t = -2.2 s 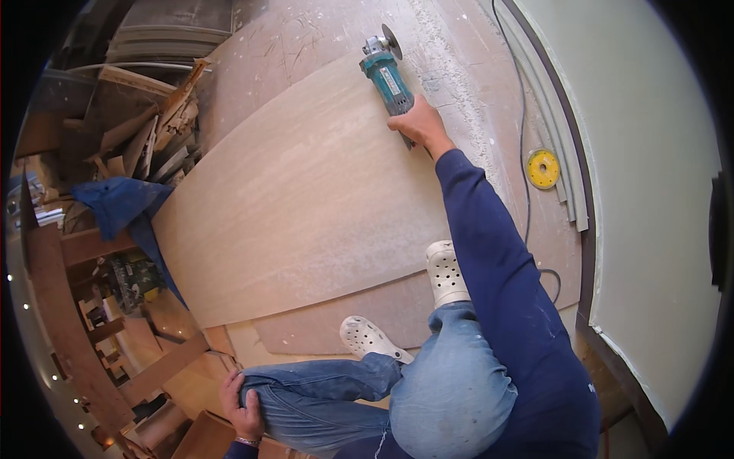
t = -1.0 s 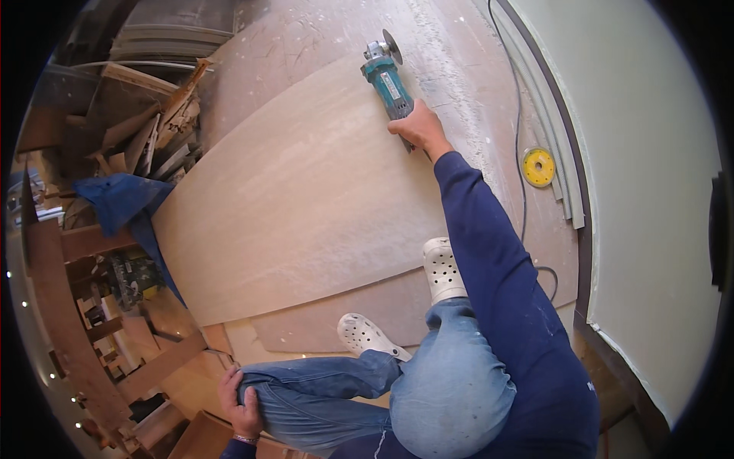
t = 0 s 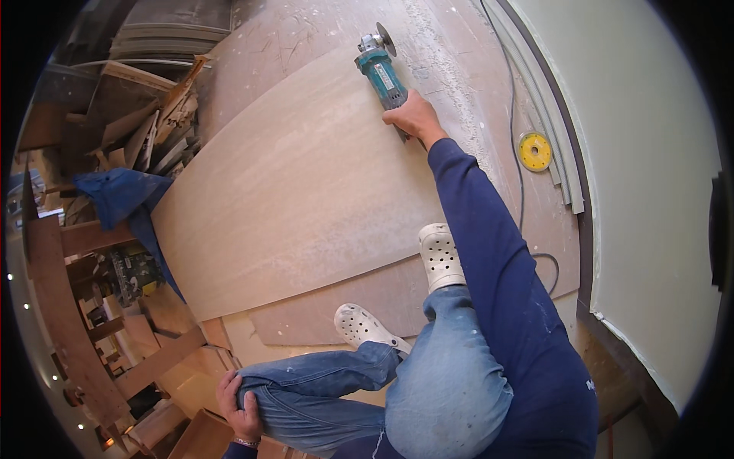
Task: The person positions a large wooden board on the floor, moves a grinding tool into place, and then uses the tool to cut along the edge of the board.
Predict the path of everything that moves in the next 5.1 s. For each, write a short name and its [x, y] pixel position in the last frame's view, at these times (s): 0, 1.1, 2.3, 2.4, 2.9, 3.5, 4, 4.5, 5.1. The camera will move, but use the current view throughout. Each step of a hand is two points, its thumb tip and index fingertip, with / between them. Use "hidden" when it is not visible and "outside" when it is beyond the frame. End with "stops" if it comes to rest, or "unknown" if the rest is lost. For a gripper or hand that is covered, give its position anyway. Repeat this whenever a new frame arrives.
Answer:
teal corded angle grinder: [383, 76] [391, 89] [392, 96] [394, 96] [397, 103] [401, 110] [403, 117] [408, 125] [413, 134]
right hand: [390, 116]/[406, 102] [395, 130]/[412, 115] [399, 137]/[415, 121] [401, 138]/[416, 124] [404, 147]/[420, 129] [408, 155]/[423, 137] [412, 164]/[428, 145] [415, 171]/[431, 152] [420, 182]/[435, 161]

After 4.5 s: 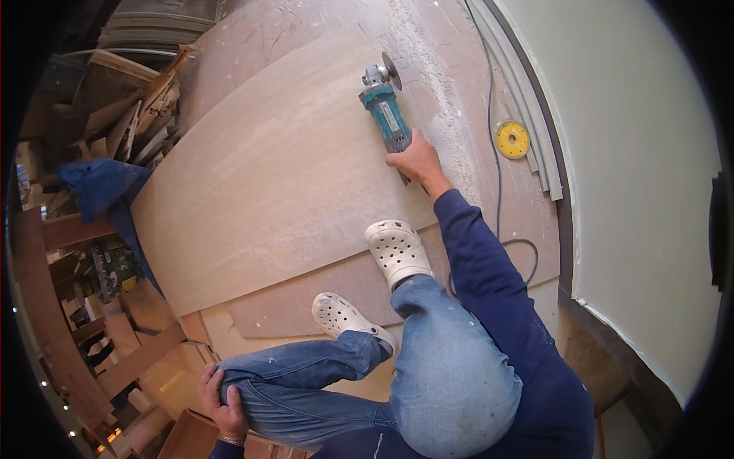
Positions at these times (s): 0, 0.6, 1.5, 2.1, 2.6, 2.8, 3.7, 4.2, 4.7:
teal corded angle grinder: [387, 112] [392, 122] [398, 139] [403, 148] [406, 157] [409, 162] [415, 177] [418, 185] [422, 195]
right hand: [393, 158]/[408, 140] [398, 168]/[413, 149] [404, 183]/[419, 163] [408, 193]/[424, 173] [412, 204]/[428, 181] [413, 209]/[431, 186] [419, 223]/[435, 201] [423, 230]/[438, 210] [426, 240]/[441, 218]

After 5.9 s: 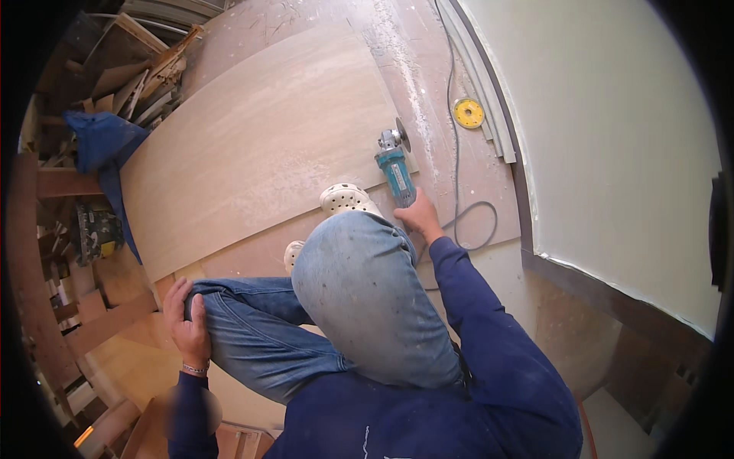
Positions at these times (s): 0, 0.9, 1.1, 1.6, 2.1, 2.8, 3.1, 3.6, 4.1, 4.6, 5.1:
teal corded angle grinder: [396, 172] [401, 186] [402, 188] [404, 195] [406, 200] [407, 202] [407, 203] [408, 201] [403, 188] [389, 141] [347, 36]

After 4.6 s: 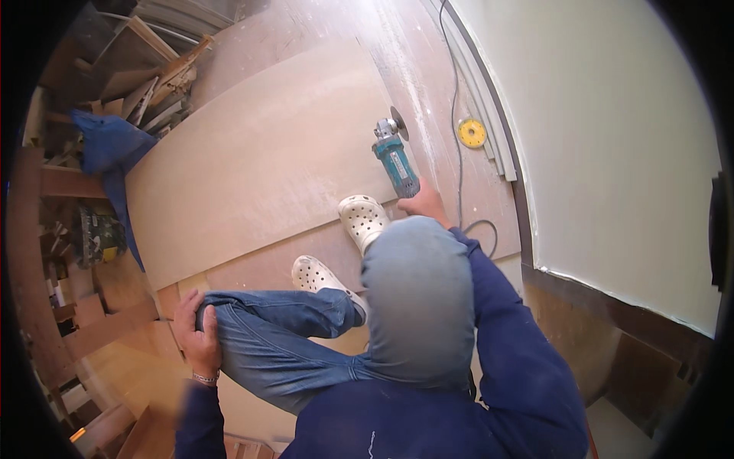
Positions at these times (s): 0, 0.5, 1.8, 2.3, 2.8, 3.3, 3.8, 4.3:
teal corded angle grinder: [396, 161] [359, 56] [353, 61] [354, 60] [353, 56] [355, 62] [362, 79] [357, 66]
right hand: [401, 201]/[412, 184] [370, 93]/[379, 89] [353, 90]/[366, 86] [355, 90]/[368, 86] [353, 84]/[364, 80] [356, 91]/[368, 87] [364, 112]/[376, 105] [358, 97]/[369, 92]

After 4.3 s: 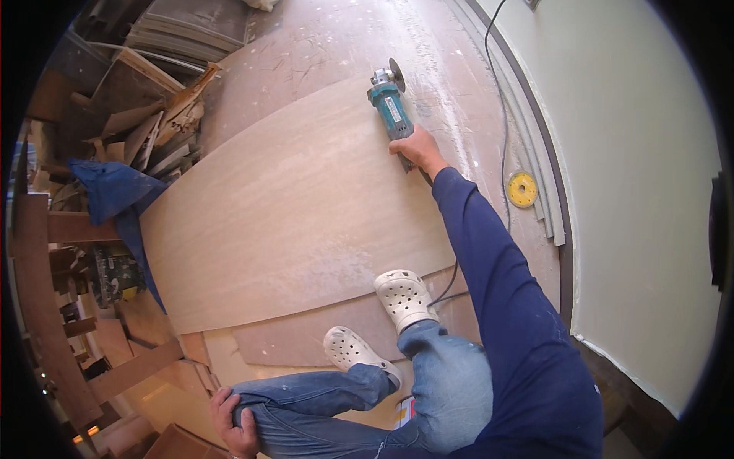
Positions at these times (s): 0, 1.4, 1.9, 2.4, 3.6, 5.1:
teal corded angle grinder: [391, 107] [401, 135] [405, 144] [397, 126] [394, 116] [388, 103]
right hand: [394, 147]/[406, 138] [405, 178]/[418, 164] [410, 189]/[423, 172] [402, 169]/[413, 158] [398, 158]/[409, 147] [390, 141]/[399, 137]

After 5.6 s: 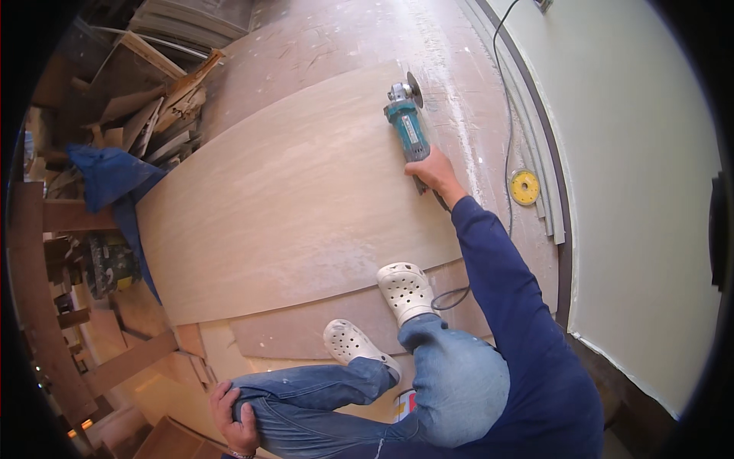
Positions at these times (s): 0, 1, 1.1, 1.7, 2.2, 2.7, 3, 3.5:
teal corded angle grinder: [407, 125] [400, 98] [398, 97] [414, 145] [412, 129] [401, 102] [402, 103] [411, 135]
right hand: [411, 168]/[423, 155] [401, 139]/[409, 136] [399, 137]/[408, 134] [416, 187]/[428, 172] [413, 172]/[424, 160] [401, 144]/[409, 140] [401, 144]/[409, 141] [412, 178]/[423, 165]

